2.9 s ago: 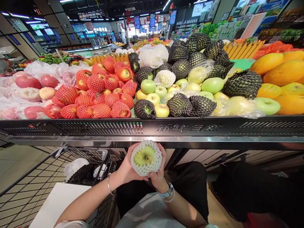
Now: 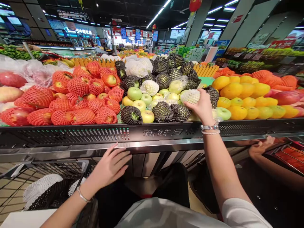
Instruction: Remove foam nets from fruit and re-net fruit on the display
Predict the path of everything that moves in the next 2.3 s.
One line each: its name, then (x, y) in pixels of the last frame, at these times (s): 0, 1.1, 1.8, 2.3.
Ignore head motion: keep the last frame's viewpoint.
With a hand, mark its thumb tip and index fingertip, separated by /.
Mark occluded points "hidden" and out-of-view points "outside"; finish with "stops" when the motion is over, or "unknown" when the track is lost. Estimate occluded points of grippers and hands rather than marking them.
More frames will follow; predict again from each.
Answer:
green apple in white foam net: (190, 98) (197, 101) stops
black foam net: hidden hidden (136, 161) (127, 166)
left hand: (123, 162)/(131, 157) (41, 177)/(38, 180) (124, 161)/(130, 156) (110, 185)/(115, 163)
right hand: (185, 103)/(197, 89) (207, 112)/(215, 102) (145, 155)/(140, 151) (129, 173)/(124, 168)

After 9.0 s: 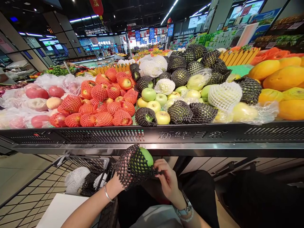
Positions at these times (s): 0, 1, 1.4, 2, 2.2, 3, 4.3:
black foam net: (133, 166) (136, 168) (139, 164) (162, 159) (142, 166) (141, 163) (278, 99)
green apple: hidden hidden (145, 162) (170, 159) (143, 163) (142, 162) (279, 99)
right hand: (157, 171)/(158, 174) (160, 167)/(157, 170) (153, 167)/(147, 154) (168, 167)/(173, 152) (141, 178)/(153, 157) (132, 184)/(137, 157) (258, 108)/(267, 92)

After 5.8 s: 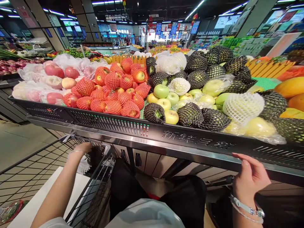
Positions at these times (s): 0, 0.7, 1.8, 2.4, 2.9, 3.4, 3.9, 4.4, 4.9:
black foam net: (95, 156) (141, 162) (146, 160) (146, 159) (145, 162) (144, 169) (143, 170) (131, 155) (123, 148)
left hand: (99, 141)/(97, 140) (134, 158)/(135, 157) (136, 161)/(136, 163) (135, 157)/(135, 159) (141, 165)/(135, 169) (134, 167)/(137, 173) (135, 171)/(138, 176) (134, 161)/(136, 154) (117, 141)/(128, 140)
right hand: (243, 160)/(237, 156) (156, 169)/(148, 166) (155, 165)/(157, 156) (150, 162)/(154, 161) (151, 165)/(147, 167) (142, 174)/(140, 161) (144, 176)/(143, 158) (144, 178)/(139, 168) (173, 119)/(167, 115)

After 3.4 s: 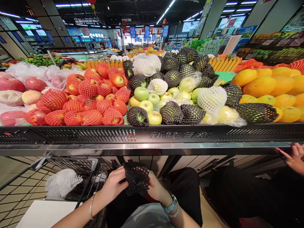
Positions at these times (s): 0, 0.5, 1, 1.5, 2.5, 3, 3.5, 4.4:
black foam net: (137, 178) (135, 179) (122, 166) (111, 161) (123, 167) (128, 170) (133, 170) (133, 177)
green apple: (142, 93) (142, 93) (142, 93) (142, 93) (172, 106) (141, 164) (137, 168) (135, 178)
left hand: (126, 179)/(130, 184) (127, 183)/(132, 187) (126, 172)/(127, 163) (102, 155)/(116, 150) unknown
right hand: (135, 185)/(131, 170) (137, 186)/(134, 166) (137, 188)/(130, 179) (154, 122)/(148, 119) (163, 117)/(182, 95) (139, 176)/(141, 154) (136, 178)/(141, 155) (134, 190)/(132, 173)

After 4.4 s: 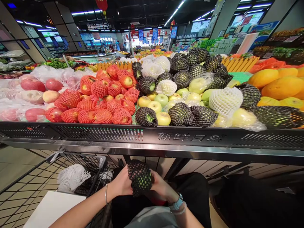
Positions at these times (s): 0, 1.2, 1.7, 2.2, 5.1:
black foam net: (140, 176) (140, 176) (138, 172) (137, 169) (147, 167)
green apple: (142, 178) (141, 177) (139, 172) (138, 169) (148, 167)
left hand: (137, 185)/(142, 178) (138, 188)/(141, 180) (135, 178)/(141, 172) (135, 175)/(141, 171) (128, 155)/(143, 157)
right hand: (141, 189)/(138, 172) (139, 184)/(136, 176) (151, 172)/(153, 171) (149, 180)/(137, 166) (149, 180)/(144, 161)

